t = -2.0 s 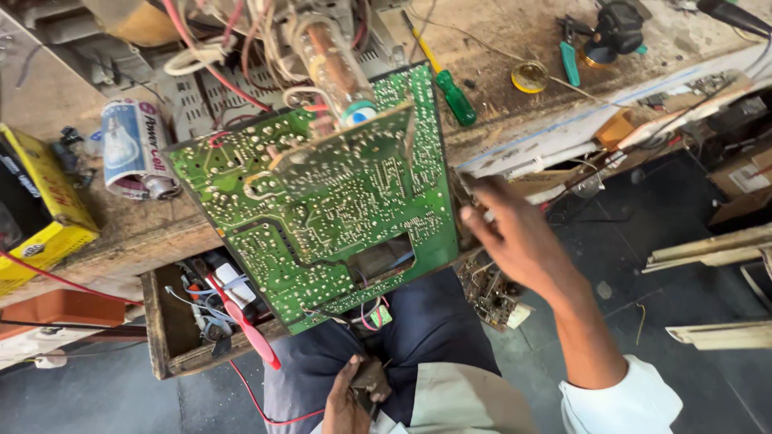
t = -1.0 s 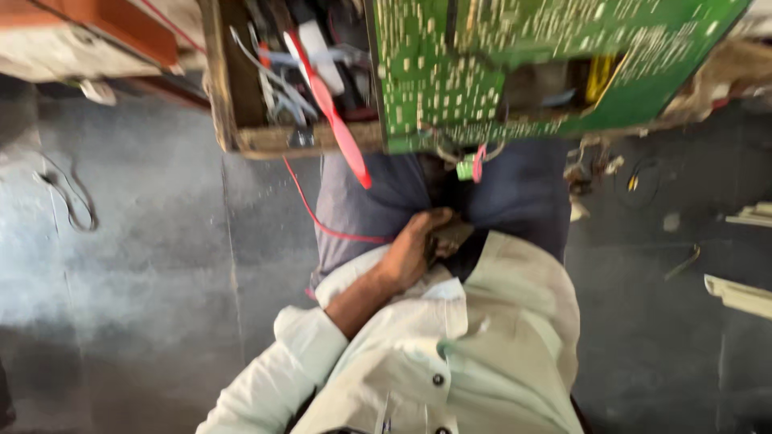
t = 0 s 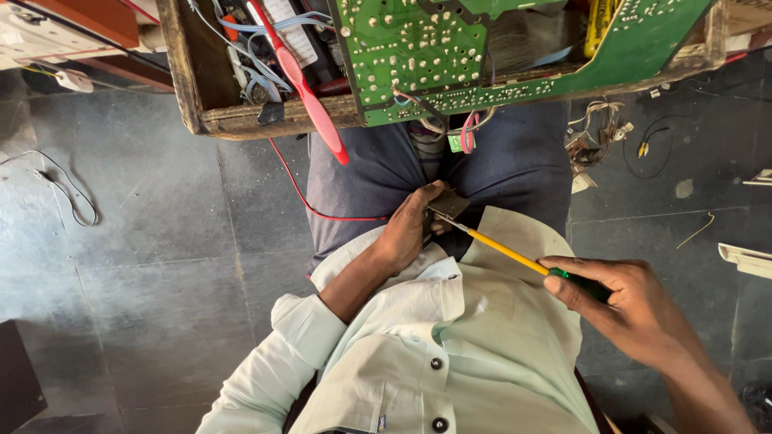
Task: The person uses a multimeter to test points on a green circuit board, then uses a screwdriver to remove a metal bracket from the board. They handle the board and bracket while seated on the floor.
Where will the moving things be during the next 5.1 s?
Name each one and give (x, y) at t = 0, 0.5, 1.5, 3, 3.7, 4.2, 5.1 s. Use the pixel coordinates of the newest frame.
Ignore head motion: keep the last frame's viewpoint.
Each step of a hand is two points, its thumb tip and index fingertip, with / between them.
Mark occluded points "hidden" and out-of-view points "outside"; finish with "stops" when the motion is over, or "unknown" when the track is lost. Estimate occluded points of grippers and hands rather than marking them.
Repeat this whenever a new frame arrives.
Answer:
green-handled screwdriver with yellow shaft: (531, 265) (528, 260) (522, 271) (507, 213) (483, 211) (483, 213) (491, 213)
metal heat sink bracket: (448, 205) (447, 202) (445, 211) (425, 181) (429, 183) (411, 187) (411, 185)
left hand: (431, 185)/(444, 204) (432, 183)/(446, 200) (434, 193)/(435, 176) (420, 198)/(416, 184) (423, 203)/(426, 189) (417, 205)/(423, 192) (410, 199)/(424, 184)
right hand: (547, 287)/(543, 266) (542, 283)/(542, 264) (537, 284)/(534, 280) (520, 227)/(525, 218) (514, 227)/(499, 176) (512, 236)/(526, 189) (520, 253)/(536, 202)

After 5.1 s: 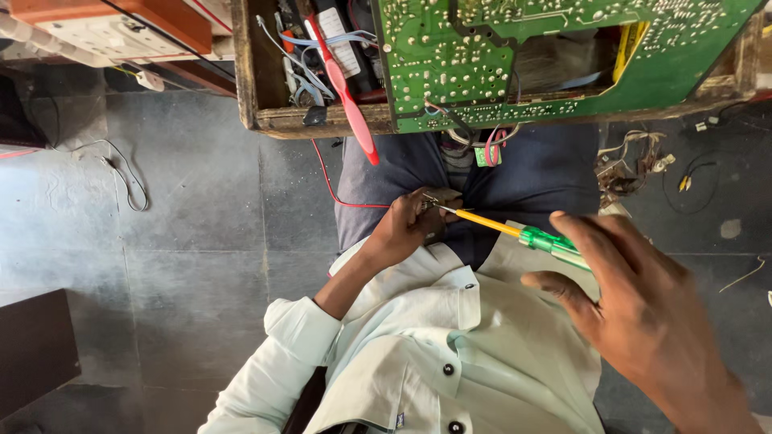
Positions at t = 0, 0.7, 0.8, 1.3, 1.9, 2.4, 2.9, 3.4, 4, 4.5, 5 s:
green-handled screwdriver with yellow shaft: (519, 234) (526, 238) (535, 238) outside outside stops
large green and tan circuit board: (537, 36) (537, 36) (537, 36) (537, 36) (537, 36) (537, 36) (537, 36) outside outside outside (522, 74)
metal heat sink bracket: (439, 199) (434, 205) (432, 203) (462, 223) (499, 212) (506, 246) (299, 87) (341, 83) (360, 77) (361, 73) (275, 136)
small black transistor: hidden (426, 206) (425, 204) (456, 206) (498, 203) (612, 214) hidden hidden hidden hidden hidden
small black transistor: hidden hidden hidden hidden hidden hidden hidden hidden outside outside (770, 26)
left hand: (437, 213)/(452, 199) (438, 212)/(450, 198) (438, 212)/(450, 198) (469, 217)/(481, 204) (495, 244)/(525, 193) (492, 252)/(525, 207) (334, 68)/(346, 31) (376, 44)/(382, 16) (386, 39)/(378, 26) (383, 30)/(391, 8) (304, 92)/(358, 58)
right hand: (545, 276)/(565, 227) (566, 270)/(563, 245) (581, 273)/(580, 252) outside (526, 235)/(522, 203) (584, 245)/(586, 215) outside outside outside outside outside

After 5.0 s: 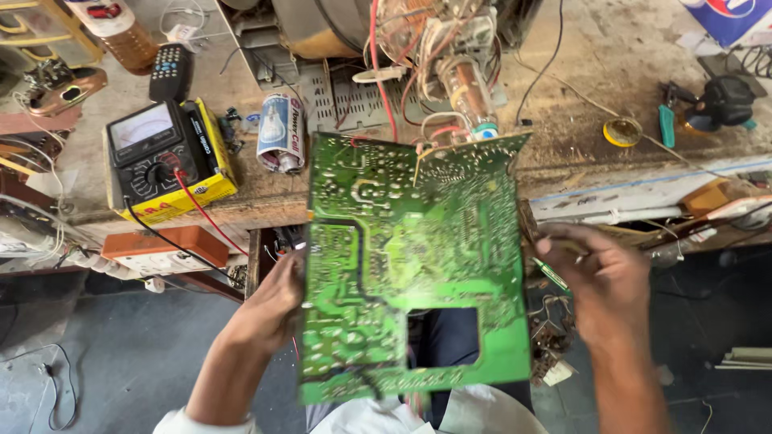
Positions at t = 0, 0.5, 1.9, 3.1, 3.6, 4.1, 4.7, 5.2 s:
large green and tan circuit board: (413, 259) (264, 311) (331, 245) stops
metal heat sink bracket: (270, 297) (170, 364) (363, 396) (405, 368) stops
small black transistor: (507, 238) (469, 279) (445, 349) (413, 381) (416, 378) stops
left hand: (291, 272)/(322, 253) (205, 394)/(198, 296) (362, 376)/(376, 363) (409, 391)/(408, 347) (412, 382)/(409, 345) (414, 378)/(407, 348) (410, 394)/(406, 344) (410, 394)/(405, 343)
right hand: (540, 251)/(544, 230) (481, 283)/(477, 270) (451, 356)/(450, 338) (416, 390)/(413, 368) stops

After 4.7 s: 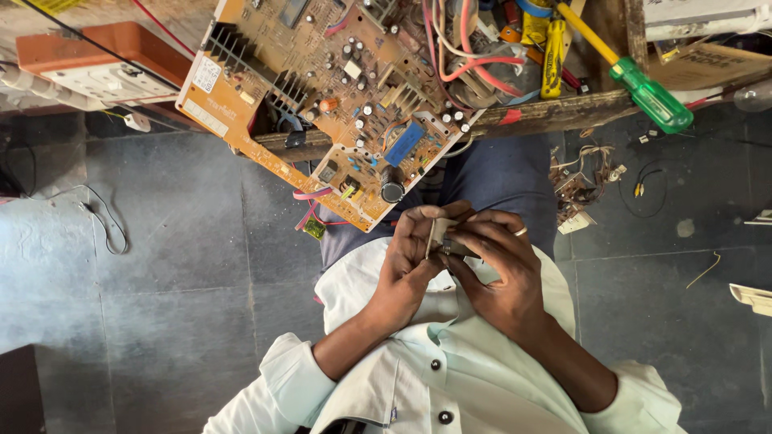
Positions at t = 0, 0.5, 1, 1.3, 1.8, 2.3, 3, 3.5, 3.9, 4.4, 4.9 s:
left hand: (445, 265)/(443, 212) (446, 265)/(443, 211) (449, 250)/(443, 213) (447, 246)/(441, 214) (451, 249)/(444, 214) (445, 264)/(448, 216) (445, 265)/(451, 218) (446, 268)/(457, 219) (444, 265)/(456, 216) stops
right hand: (452, 259)/(454, 233) (450, 260)/(454, 234) (450, 260)/(453, 234) (452, 257)/(454, 230) (459, 248)/(456, 238) (454, 248)/(452, 236) (449, 257)/(452, 239) (460, 247)/(460, 235) (457, 248)/(462, 243) (456, 241)/(460, 233) (453, 249)/(461, 245)

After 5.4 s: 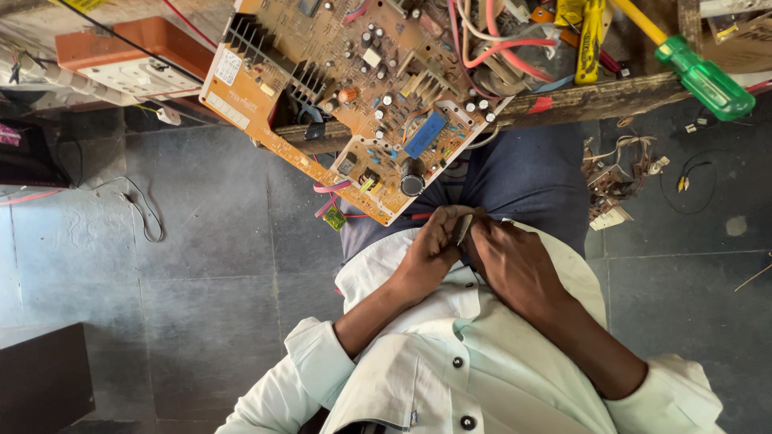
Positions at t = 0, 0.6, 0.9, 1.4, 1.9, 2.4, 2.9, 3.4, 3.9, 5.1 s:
green-handled screwdriver with yellow shaft: (667, 46) (667, 46) (667, 46) (715, 98) (716, 270) (587, 260) (587, 261) (593, 261) (552, 248) (565, 248)
metal heat sink bracket: (463, 228) (458, 231) (479, 239) (480, 239) (498, 235) (498, 238) (496, 242) stops
left hand: (462, 257)/(475, 213) (461, 260)/(480, 216) (464, 258)/(478, 215) (467, 244)/(481, 205) (471, 244)/(522, 203) (476, 247)/(517, 208) (479, 244)/(515, 206) (477, 248)/(507, 206) (486, 229)/(510, 201) (480, 249)/(510, 208)
right hand: (483, 245)/(479, 230) (475, 251)/(478, 237) (531, 229)/(534, 221) (682, 256)/(697, 244) (681, 277)/(703, 260) (645, 279)/(664, 259) (636, 274)/(657, 252) (633, 277)/(655, 263) (537, 265)/(559, 234) (519, 264)/(520, 200)

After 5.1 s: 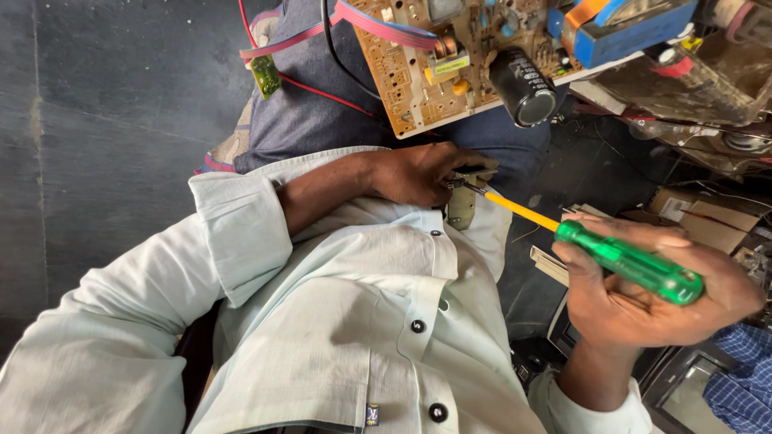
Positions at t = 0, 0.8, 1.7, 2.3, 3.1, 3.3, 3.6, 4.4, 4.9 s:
green-handled screwdriver with yellow shaft: (563, 230) (570, 214) (581, 212) (581, 213) (598, 242) (580, 238) (580, 235) (584, 204) (564, 207)
metal heat sink bracket: (463, 197) (467, 195) (466, 199) (465, 201) (467, 180) (460, 180) (457, 169) (446, 166) (444, 167)
small black transistor: (460, 182) (465, 182) hidden hidden hidden hidden hidden (438, 168) (435, 168)
left hand: (446, 199)/(499, 164) (459, 182)/(492, 164) (456, 192)/(488, 169) (458, 193)/(490, 170) (444, 189)/(494, 144) (437, 182)/(476, 144) (437, 190)/(462, 127) (428, 187)/(454, 133) (411, 184)/(451, 137)
right hand: (559, 243)/(603, 167) (575, 218)/(682, 211) (554, 232)/(639, 195) (557, 224)/(619, 194) (574, 262)/(691, 252) (558, 259)/(653, 243) (551, 261)/(655, 253) (555, 230)/(626, 206) (548, 222)/(611, 204)

